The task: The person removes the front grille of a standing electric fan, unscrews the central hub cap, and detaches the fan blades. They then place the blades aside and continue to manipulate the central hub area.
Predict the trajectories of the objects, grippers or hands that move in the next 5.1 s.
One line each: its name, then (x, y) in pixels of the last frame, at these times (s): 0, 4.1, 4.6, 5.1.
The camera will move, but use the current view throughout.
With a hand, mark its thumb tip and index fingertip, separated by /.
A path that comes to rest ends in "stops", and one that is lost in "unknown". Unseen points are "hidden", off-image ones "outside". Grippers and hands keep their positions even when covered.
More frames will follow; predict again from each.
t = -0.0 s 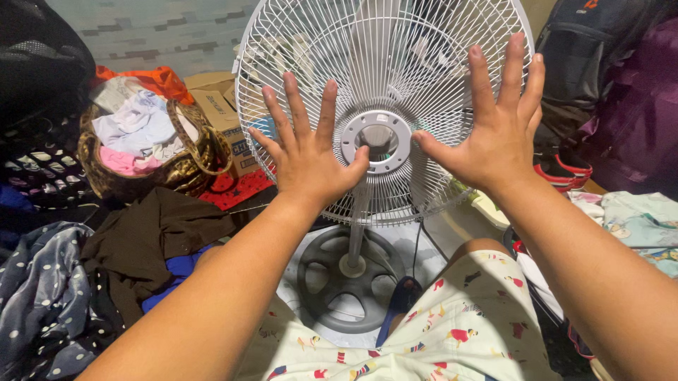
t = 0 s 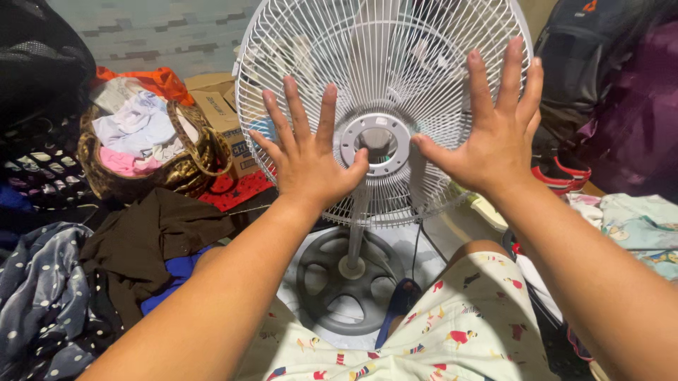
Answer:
white wire front fan grille: (377, 112) (360, 141) (366, 142) (383, 138)
standing fan with rear grille: (373, 144) (364, 161) (369, 161) (377, 156)
right hand: (418, 144)/(473, 55) (439, 222)/(423, 217) (438, 227)/(429, 218) (471, 205)/(456, 204)

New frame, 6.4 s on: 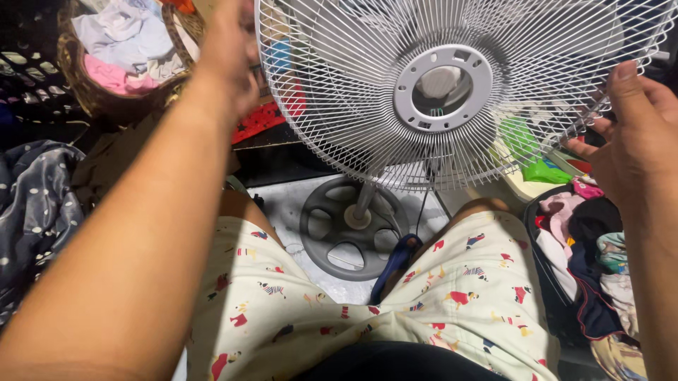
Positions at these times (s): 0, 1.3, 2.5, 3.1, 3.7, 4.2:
white wire front fan grille: (444, 76) (429, 68) (431, 71) (452, 77) (505, 232) (572, 225)
left hand: outside/(268, 12) (266, 116)/(332, 124) (264, 101)/(306, 120) (252, 89)/(297, 103) (311, 177)/(336, 183) (406, 180)/(424, 187)
right hand: (626, 66)/(617, 74) (613, 69)/(599, 79) (610, 64)/(607, 61) (645, 78)/(636, 63) outside/(639, 185) (677, 243)/(669, 251)

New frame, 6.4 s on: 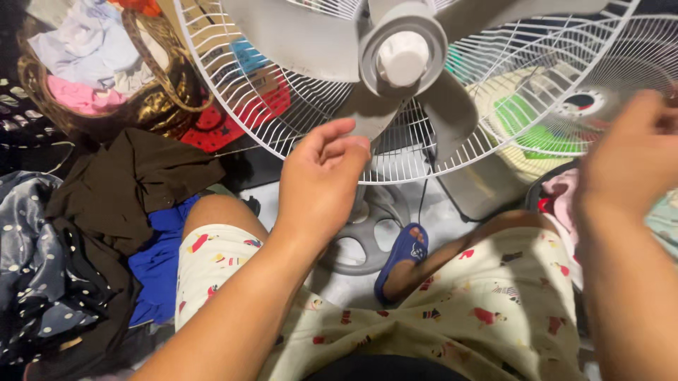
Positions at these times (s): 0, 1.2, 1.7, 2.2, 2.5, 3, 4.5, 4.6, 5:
white round hub cap: (403, 59) (395, 54) (395, 60) (393, 60) (392, 64) (397, 64) (381, 50) (383, 52) (389, 61)
grey plastic fan blades: (403, 55) (387, 63) (389, 60) (388, 54) (387, 52) (395, 49) (384, 37) (385, 40) (391, 44)
left hand: (363, 145)/(354, 124) (353, 103)/(345, 95) (348, 108)/(340, 98) (348, 81)/(351, 81) (348, 73)/(350, 79) (354, 72)/(348, 83) (319, 61)/(325, 63) (320, 68)/(325, 71) (331, 73)/(332, 69)
right hand: (629, 89)/(648, 89) (387, 77)/(427, 46) (392, 85)/(425, 38) (385, 86)/(417, 40) (379, 70)/(420, 40) (377, 70)/(433, 36) (388, 92)/(417, 73) (376, 108)/(405, 78) (371, 98)/(393, 42)

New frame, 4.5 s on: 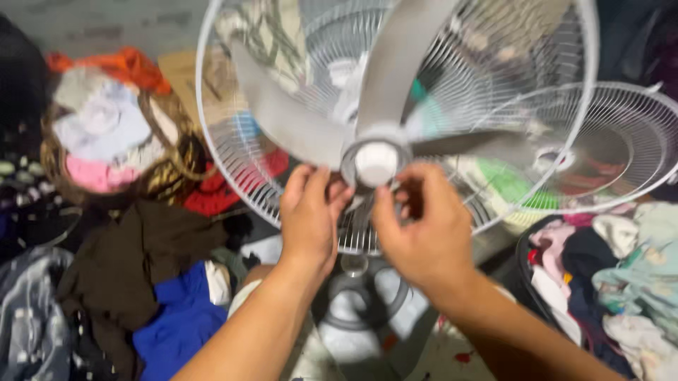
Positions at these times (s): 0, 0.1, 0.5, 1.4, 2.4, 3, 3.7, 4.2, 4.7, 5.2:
grey plastic fan blades: (376, 148) (379, 143) (381, 148) (379, 158) (383, 164) (383, 163) (385, 165) (383, 164) (382, 165) (378, 163)
right hand: (381, 185)/(403, 172) (373, 196)/(394, 174) (368, 187)/(383, 150) (382, 178)/(412, 176) (376, 188)/(387, 149) (379, 192)/(383, 149) (376, 177)/(394, 151) (380, 185)/(395, 150) (377, 188)/(388, 143) (382, 198)/(379, 154)

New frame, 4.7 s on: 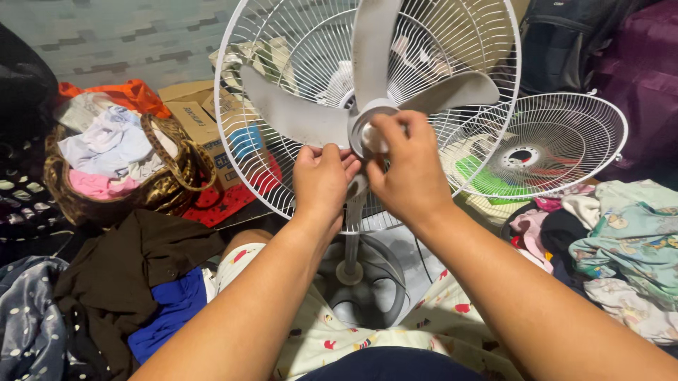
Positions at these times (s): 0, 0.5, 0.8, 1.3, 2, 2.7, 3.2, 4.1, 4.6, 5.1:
white round hub cap: (375, 135) (373, 135) (376, 135) (375, 136) (378, 135) (385, 144) (381, 185) (390, 142) (391, 140) (444, 161)
left hand: (333, 144)/(333, 149) (334, 144)/(331, 149) (331, 145)/(330, 150) (331, 145)/(330, 150) (333, 146)/(333, 151) (336, 153)/(349, 152) (325, 131)/(410, 132) (325, 98)/(404, 87) (331, 109)/(389, 99) (341, 132)/(377, 117)
right hand: (371, 153)/(378, 114) (376, 163)/(370, 123) (377, 133)/(392, 148) (371, 162)/(372, 121) (383, 165)/(371, 122) (374, 164)/(396, 131) (377, 209)/(389, 158) (394, 166)/(414, 123) (418, 143)/(386, 147) (475, 164)/(458, 171)

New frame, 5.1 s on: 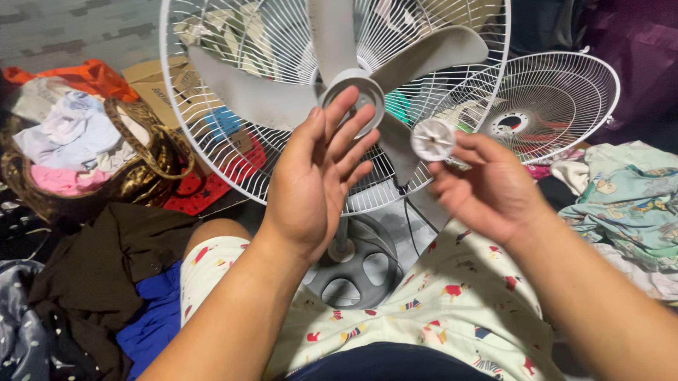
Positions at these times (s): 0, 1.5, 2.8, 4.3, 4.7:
white round hub cap: (433, 140) (542, 194) (132, 319) (124, 320) (126, 320)
left hand: (311, 117)/(354, 96) (381, 175)/(424, 170) (143, 314)/(120, 321) (122, 324)/(112, 328) (132, 326)/(108, 334)
right hand: (467, 142)/(449, 151) (512, 210)/(501, 190) (320, 229)/(309, 178) (364, 183)/(364, 148) (361, 179)/(365, 148)

